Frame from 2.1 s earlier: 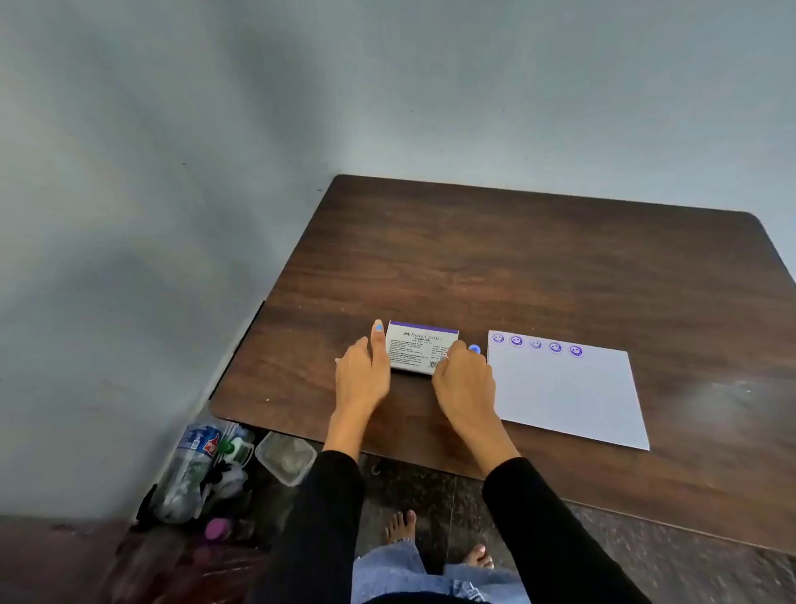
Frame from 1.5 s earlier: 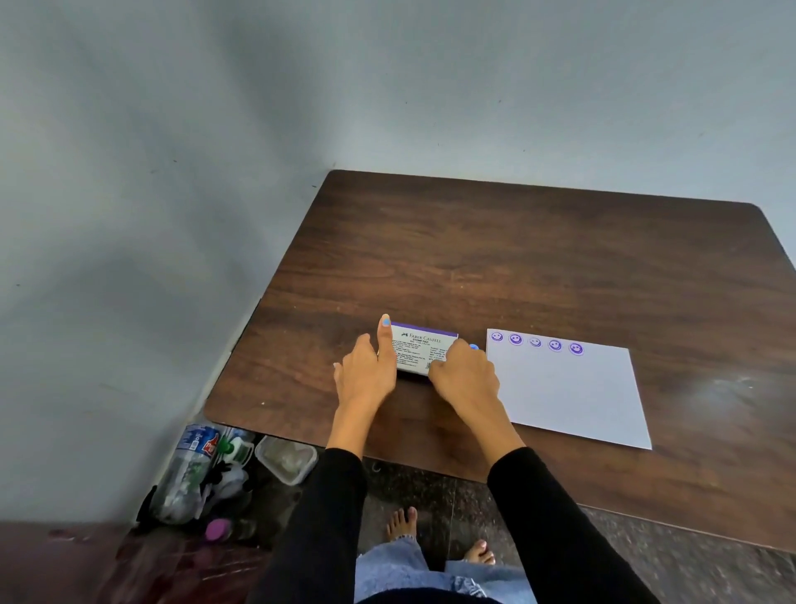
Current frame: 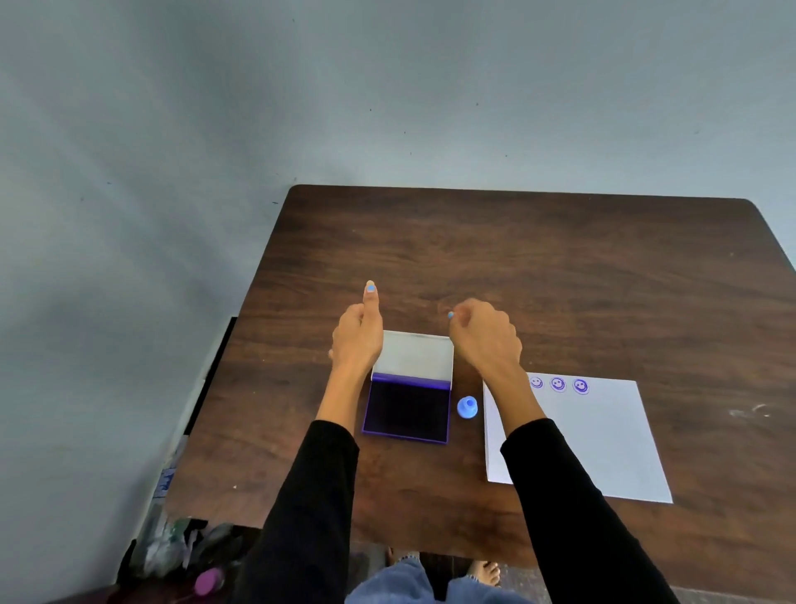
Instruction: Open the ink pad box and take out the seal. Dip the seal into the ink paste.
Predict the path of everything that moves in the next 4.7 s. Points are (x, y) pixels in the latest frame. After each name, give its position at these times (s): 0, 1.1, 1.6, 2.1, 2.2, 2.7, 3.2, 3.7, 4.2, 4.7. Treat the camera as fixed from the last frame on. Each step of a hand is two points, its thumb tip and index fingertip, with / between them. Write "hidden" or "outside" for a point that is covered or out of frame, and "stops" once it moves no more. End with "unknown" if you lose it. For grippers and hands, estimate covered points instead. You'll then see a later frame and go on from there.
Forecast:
small blue seal stamp: (468, 405) (471, 395) (472, 391) (478, 384) (479, 385) (508, 366) (530, 359) (490, 368) (464, 369) (420, 402)
round blue stamp cap: (466, 410) (467, 400) (468, 398) (469, 397) (469, 398) (467, 414) (472, 426) stops
left hand: (367, 285)/(384, 321) (475, 404)/(455, 383) (475, 399)/(453, 378) (480, 402)/(457, 382) (480, 403)/(459, 383) (471, 422)/(459, 397) (462, 442)/(400, 366) (437, 438)/(357, 383) (441, 443)/(365, 384) (434, 440)/(368, 385)
right hand: (456, 311)/(458, 313) (477, 378)/(480, 384) (479, 377)/(478, 373) (470, 384)/(479, 381) (474, 386)/(478, 381) (514, 372)/(509, 358) (539, 358)/(522, 356) (497, 365)/(483, 362) (469, 369)/(462, 366) (416, 404)/(423, 391)

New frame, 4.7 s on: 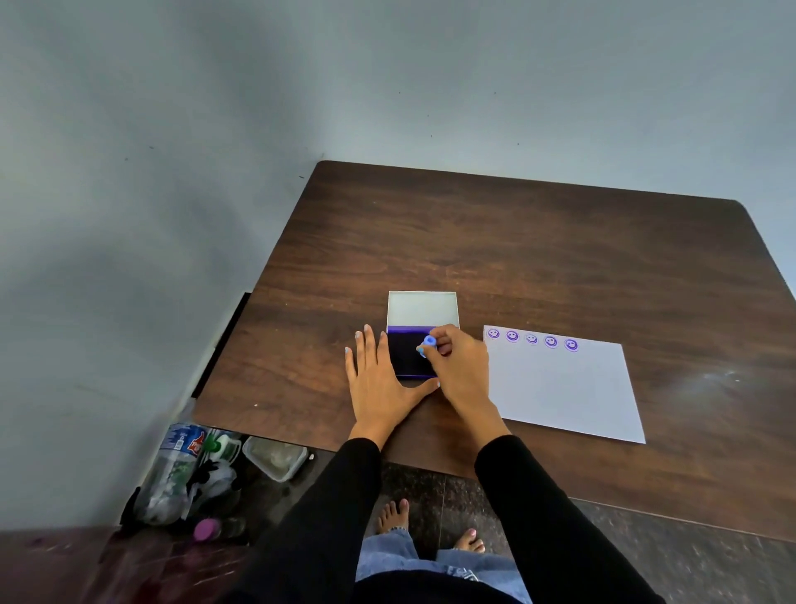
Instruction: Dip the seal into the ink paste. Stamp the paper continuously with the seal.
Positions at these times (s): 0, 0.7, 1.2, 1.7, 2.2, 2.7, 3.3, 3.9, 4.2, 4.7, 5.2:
small blue seal stamp: (427, 345) (428, 348) (478, 314) (633, 323) (612, 342) (607, 342) (599, 345) (598, 345) (611, 338) (700, 315) (674, 298)
left hand: (438, 376)/(381, 331) (437, 374)/(381, 330) (433, 369)/(377, 328) (495, 368)/(487, 340) (524, 378)/(506, 327) (525, 379)/(498, 323) (525, 380)/(496, 323) (525, 380)/(496, 323) (524, 381)/(496, 323) (525, 365)/(497, 318) (474, 381)/(472, 356)
right hand: (424, 344)/(430, 335) (421, 348)/(431, 339) (474, 312)/(485, 309) (641, 315)/(645, 322) (613, 338)/(623, 336) (604, 338)/(615, 335) (594, 342)/(600, 338) (592, 340)/(600, 342) (606, 335)/(614, 336) (701, 307)/(703, 315) (674, 290)/(680, 297)

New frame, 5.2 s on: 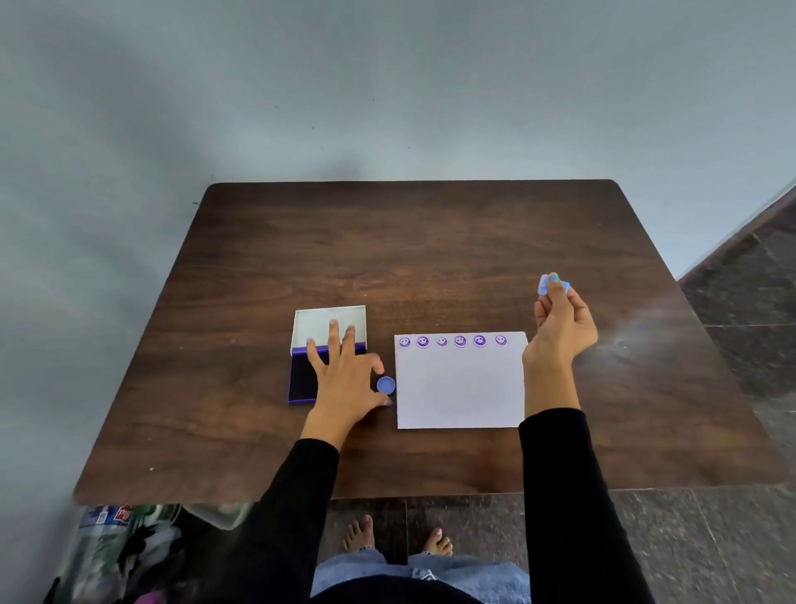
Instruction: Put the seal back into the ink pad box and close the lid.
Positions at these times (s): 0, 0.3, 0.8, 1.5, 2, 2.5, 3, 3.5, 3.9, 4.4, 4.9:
purple ink pad box with white hinged lid: (327, 352) (327, 352) (327, 352) (327, 352) (327, 352) (327, 352) (327, 352) (327, 352) (327, 351) (321, 358) (322, 380)
small blue seal stamp: (551, 285) (537, 277) (369, 295) (345, 304) (350, 305) (372, 319) (383, 343) stops
round blue stamp cap: (386, 385) (384, 377) (349, 313) (341, 309) (346, 310) (368, 327) (383, 350) stops
left hand: (388, 395)/(384, 370) (388, 380)/(384, 367) (354, 311)/(346, 301) (345, 316)/(333, 294) (353, 316)/(342, 297) (353, 344)/(337, 312) (302, 323)/(292, 318) (284, 292)/(281, 320) (286, 289)/(298, 327) (263, 293)/(275, 326) (272, 340)/(280, 390)
right hand: (549, 278)/(555, 284) (535, 268)/(541, 274) (373, 292)/(369, 292) (349, 301)/(348, 293) (353, 304)/(354, 296) (369, 328)/(372, 314) (383, 345)/(379, 336) (365, 310)/(373, 295) (345, 311)/(361, 297) (353, 302)/(355, 298) (370, 378)/(358, 367)

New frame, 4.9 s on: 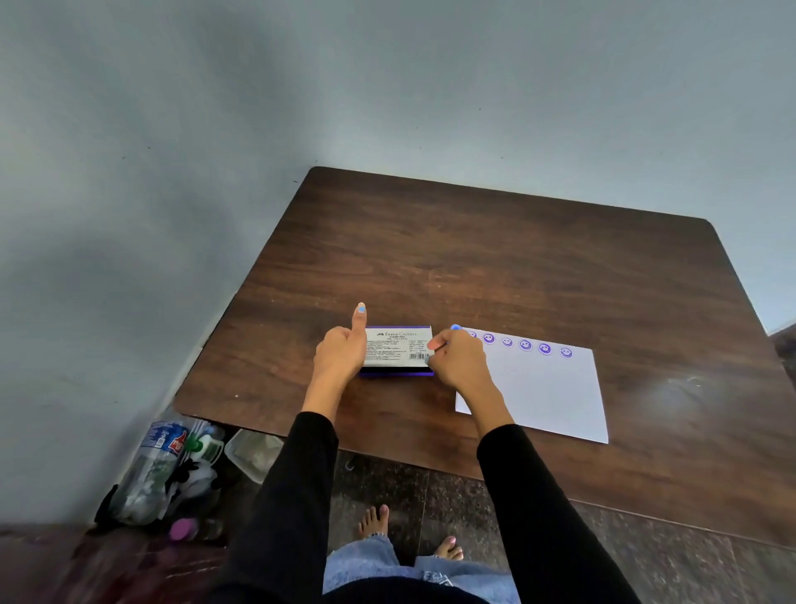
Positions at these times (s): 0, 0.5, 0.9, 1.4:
small blue seal stamp: (455, 329) (455, 329) (455, 333) (445, 350)
round blue stamp cap: (453, 339) (453, 339) (452, 338) (442, 355)
left hand: (361, 305)/(359, 351) (359, 313)/(362, 351) (356, 309)/(360, 347) (371, 303)/(363, 331)
right hand: (438, 359)/(428, 348) (427, 366)/(427, 359) (455, 337)/(461, 320) (442, 349)/(442, 338)

